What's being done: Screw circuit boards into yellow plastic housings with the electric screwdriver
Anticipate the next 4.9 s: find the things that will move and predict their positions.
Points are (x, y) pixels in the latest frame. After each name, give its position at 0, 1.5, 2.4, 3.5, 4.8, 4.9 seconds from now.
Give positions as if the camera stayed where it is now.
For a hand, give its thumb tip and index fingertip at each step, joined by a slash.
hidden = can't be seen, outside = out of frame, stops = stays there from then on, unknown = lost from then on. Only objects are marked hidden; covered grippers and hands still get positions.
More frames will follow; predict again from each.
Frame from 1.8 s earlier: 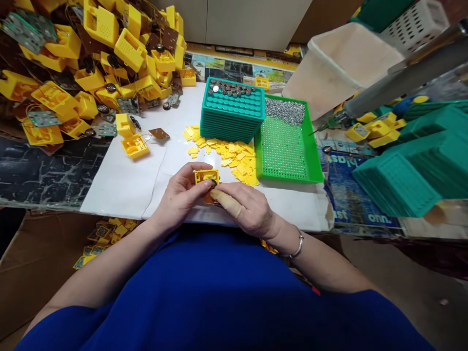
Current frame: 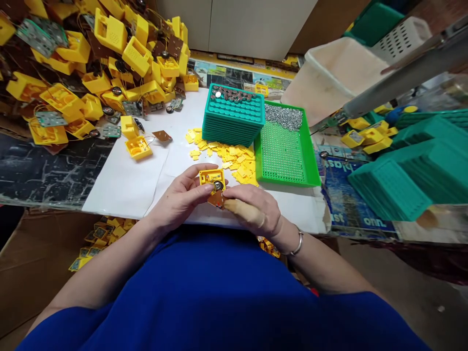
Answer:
yellow plastic housing: (212, 179) (214, 187) (222, 188) (248, 192) stops
small brown and green circuit board: (217, 199) (214, 187) (222, 188) (248, 192) stops
grey electric screwdriver: (391, 86) (391, 86) (391, 86) (438, 113) hidden hidden
left hand: (217, 185)/(218, 169) (209, 185)/(218, 173) (222, 188)/(226, 177) (251, 190)/(254, 184) (253, 193)/(257, 185) (253, 194)/(257, 185)
right hand: (231, 207)/(220, 207) (216, 183)/(207, 178) (322, 157)/(314, 146) (354, 130)/(338, 134) unknown

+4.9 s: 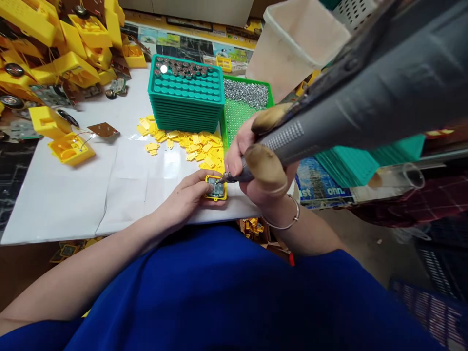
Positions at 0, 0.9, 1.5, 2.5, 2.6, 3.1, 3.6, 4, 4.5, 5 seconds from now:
yellow plastic housing: (215, 188) (180, 187) (165, 184) (166, 192) (165, 191) (161, 187) (160, 186) (153, 196) (136, 197) (161, 199)
left hand: (218, 188)/(223, 177) (182, 177)/(188, 174) (170, 196)/(166, 170) (167, 182)/(167, 175) (168, 183)/(167, 177) (169, 191)/(162, 174) (175, 197)/(165, 176) (157, 193)/(162, 182) (139, 189)/(142, 181) (167, 192)/(173, 187)

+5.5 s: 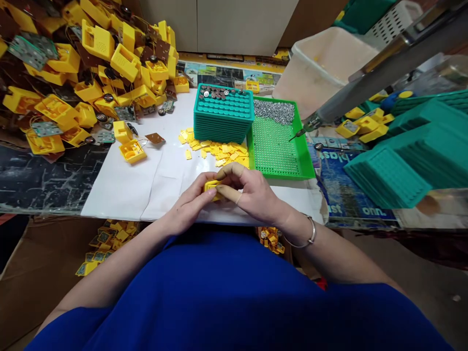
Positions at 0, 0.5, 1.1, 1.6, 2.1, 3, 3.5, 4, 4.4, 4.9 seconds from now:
yellow plastic housing: (213, 189) (215, 192) (216, 194) (216, 193) (223, 188) (230, 190) (230, 194) (143, 247) stops
grey electric screwdriver: (380, 83) outside (414, 91) (428, 93) (461, 77) (432, 101) (408, 121) (385, 72) stops
yellow plastic housing: (133, 152) (133, 152) (133, 152) (133, 152) (133, 152) (133, 152) (133, 152) (133, 152) (132, 156) (137, 168)
small brown and green circuit board: (155, 139) (155, 139) (155, 139) (155, 139) (155, 139) (155, 139) (155, 139) (155, 139) (155, 139) (155, 152)
left hand: (218, 190)/(223, 180) (225, 183)/(232, 178) (253, 182)/(247, 183) (251, 182)/(243, 181) (241, 178)/(241, 177) (240, 181)/(243, 178) (238, 190)/(235, 187) (121, 177)/(127, 170) (133, 168)/(133, 167) (139, 177)/(137, 178)
right hand: (216, 187)/(217, 181) (381, 125)/(421, 96) (322, 121)/(300, 118) (331, 125)/(314, 127) (374, 96)/(325, 118) unknown

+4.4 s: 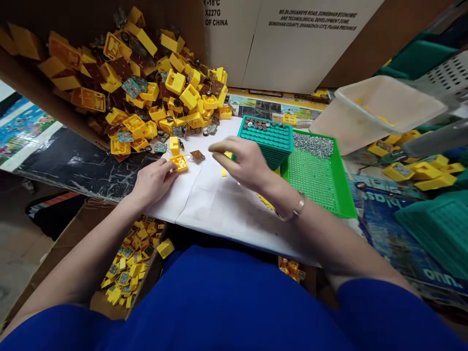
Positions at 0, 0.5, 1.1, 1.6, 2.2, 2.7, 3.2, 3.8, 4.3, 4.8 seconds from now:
yellow plastic housing: (178, 164) (180, 174) (224, 211) (226, 213) (231, 213) (240, 213) (244, 212) (236, 205) (237, 231) (238, 209)
small brown and green circuit board: (197, 155) (196, 164) (233, 194) (235, 194) (237, 194) (237, 194) (237, 194) (254, 194) (259, 205) (265, 217)
yellow plastic housing with wired board: (175, 145) (175, 145) (224, 168) (223, 163) (206, 157) stops
left hand: (177, 174)/(176, 173) (181, 183)/(178, 183) (229, 224)/(221, 220) (243, 192)/(243, 196) (225, 215)/(231, 202) (242, 227)/(238, 206) (256, 228)/(246, 203) (251, 216)/(245, 197) (241, 235)/(263, 221) (254, 215)/(249, 201)
right hand: (213, 153)/(206, 153) (190, 150)/(185, 148) (257, 209)/(248, 201) (263, 207)/(255, 201) (260, 214)/(258, 213) (259, 214)/(253, 209) (256, 221)/(250, 218) (264, 215)/(256, 204) (265, 226)/(256, 220) (260, 221)/(260, 207)

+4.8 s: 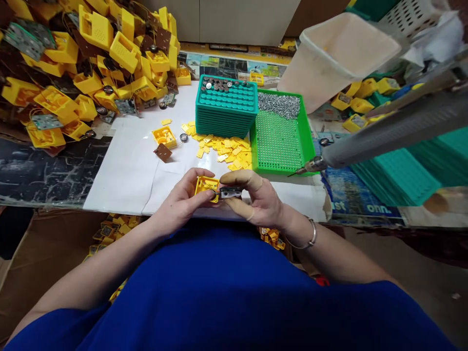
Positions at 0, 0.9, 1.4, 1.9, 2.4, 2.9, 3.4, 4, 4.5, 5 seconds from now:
grey electric screwdriver: (399, 127) (399, 127) (399, 127) (399, 127) (399, 127) outside (462, 76) outside (421, 108) (462, 65)
yellow plastic housing: (207, 188) (207, 186) (210, 188) (210, 187) (215, 186) (232, 185) (239, 186) (243, 185) stops
small brown and green circuit board: (230, 192) (207, 198) (210, 188) (210, 188) (215, 186) (235, 184) (244, 184) stops
left hand: (218, 193)/(214, 178) (208, 189)/(214, 177) (202, 185)/(214, 175) (206, 185)/(217, 175) (217, 186)/(224, 173) (239, 183)/(243, 173) (250, 180)/(251, 174) stops
right hand: (226, 198)/(222, 183) (216, 199)/(203, 193) (212, 184)/(199, 177) (214, 185)/(203, 179) (220, 185)/(215, 181) (401, 66)/(412, 63) (348, 107)/(328, 127) (360, 98)/(338, 106) (310, 121)/(286, 116) unknown

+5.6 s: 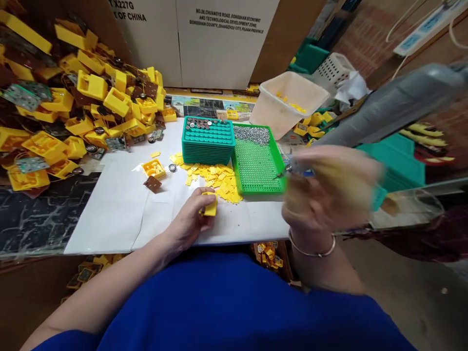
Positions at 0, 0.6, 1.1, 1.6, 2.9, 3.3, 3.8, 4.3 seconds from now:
yellow plastic housing: (209, 204) (205, 205) (196, 208) (197, 209) (196, 209) (197, 206) (199, 206) hidden
left hand: (219, 197)/(215, 193) (201, 196)/(208, 193) (196, 202)/(197, 197) (201, 214)/(198, 195) (209, 218)/(202, 195) (206, 216)/(198, 193) (210, 220)/(202, 193) unknown
right hand: (273, 168)/(287, 143) (201, 128)/(197, 129) (201, 128)/(197, 130) unknown

